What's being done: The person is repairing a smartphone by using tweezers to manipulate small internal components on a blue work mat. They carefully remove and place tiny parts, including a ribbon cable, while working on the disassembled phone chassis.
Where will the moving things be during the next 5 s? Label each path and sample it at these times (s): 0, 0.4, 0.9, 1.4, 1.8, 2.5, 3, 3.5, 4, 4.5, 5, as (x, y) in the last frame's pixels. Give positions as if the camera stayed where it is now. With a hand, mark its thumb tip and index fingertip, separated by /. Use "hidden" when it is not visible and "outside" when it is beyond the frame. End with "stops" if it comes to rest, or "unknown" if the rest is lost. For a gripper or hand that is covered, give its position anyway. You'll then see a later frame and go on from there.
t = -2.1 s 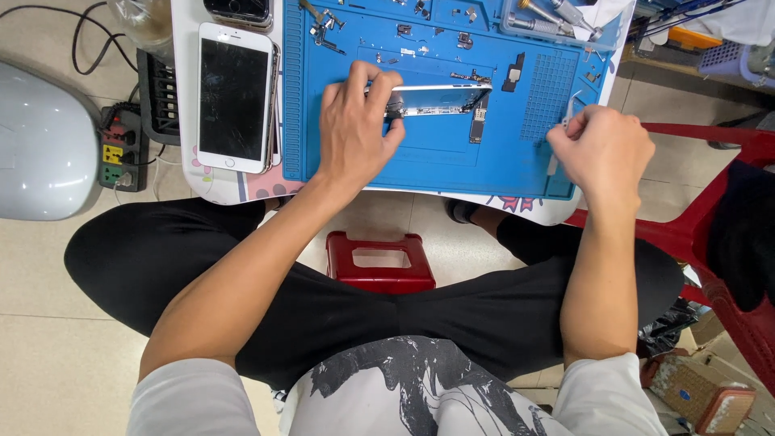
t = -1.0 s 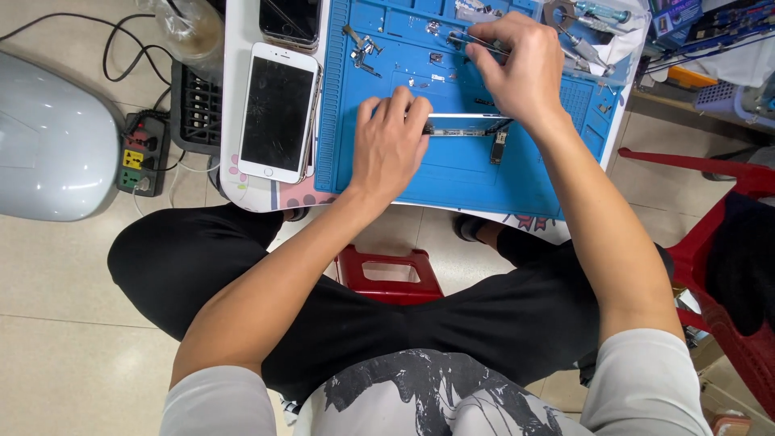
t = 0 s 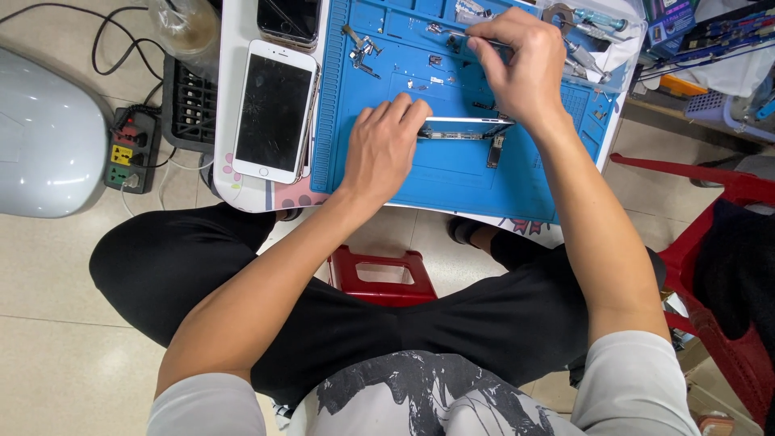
metal tweezers: (484, 40) (486, 135) (439, 153) (438, 149) (442, 149) (450, 145) (450, 148) stops
left hand: (403, 122)/(419, 122) (410, 127)/(416, 110) (407, 122)/(407, 107) (407, 122)/(407, 109) (409, 123)/(411, 107) stops
right hand: (473, 35)/(469, 34) (482, 128)/(480, 132) (442, 149)/(438, 152) (443, 144)/(437, 147) (442, 147)/(442, 147) (449, 141)/(444, 143) (447, 143)/(442, 143) stops

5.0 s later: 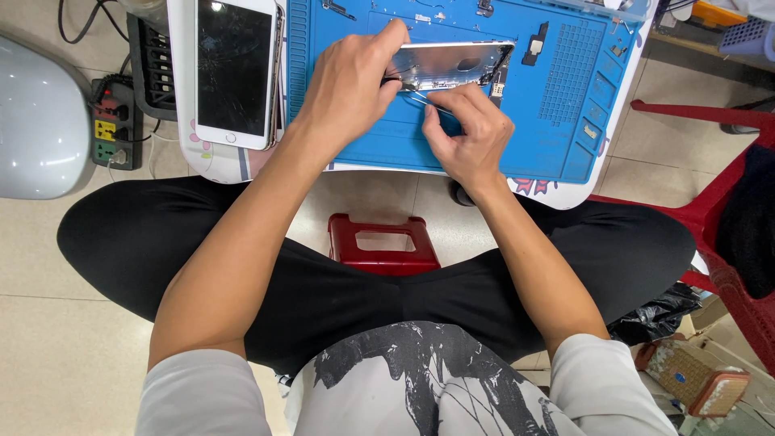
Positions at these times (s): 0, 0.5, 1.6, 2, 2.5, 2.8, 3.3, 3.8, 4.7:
left hand: (398, 82)/(393, 53) (397, 83)/(390, 55) (396, 81)/(392, 55) (384, 78)/(392, 55) (386, 89)/(392, 69) (401, 89)/(404, 74) (402, 85)/(419, 47) (401, 86)/(418, 52) (400, 86)/(408, 68)
right hand: (433, 101)/(428, 99) (435, 100)/(427, 99) (434, 100)/(428, 97) (435, 101)/(428, 98) (432, 104)/(433, 103) (447, 103)/(443, 104) (441, 102)/(437, 100) stops

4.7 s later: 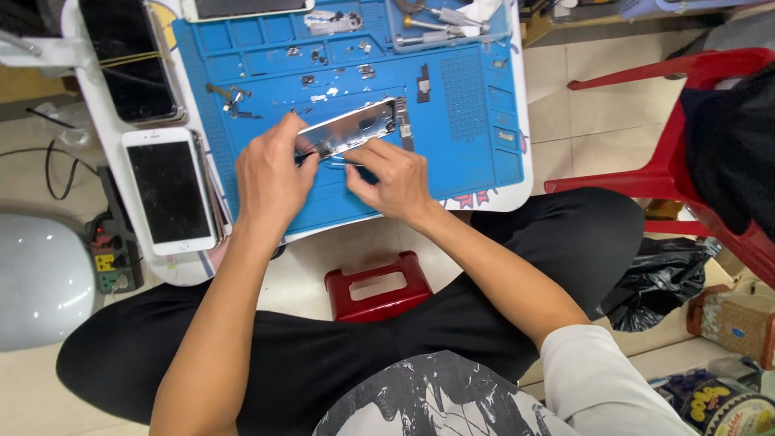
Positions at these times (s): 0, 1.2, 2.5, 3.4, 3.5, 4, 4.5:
metal tweezers: (350, 165) (345, 161) (336, 167) (335, 168) (335, 168) (333, 165) (350, 159)

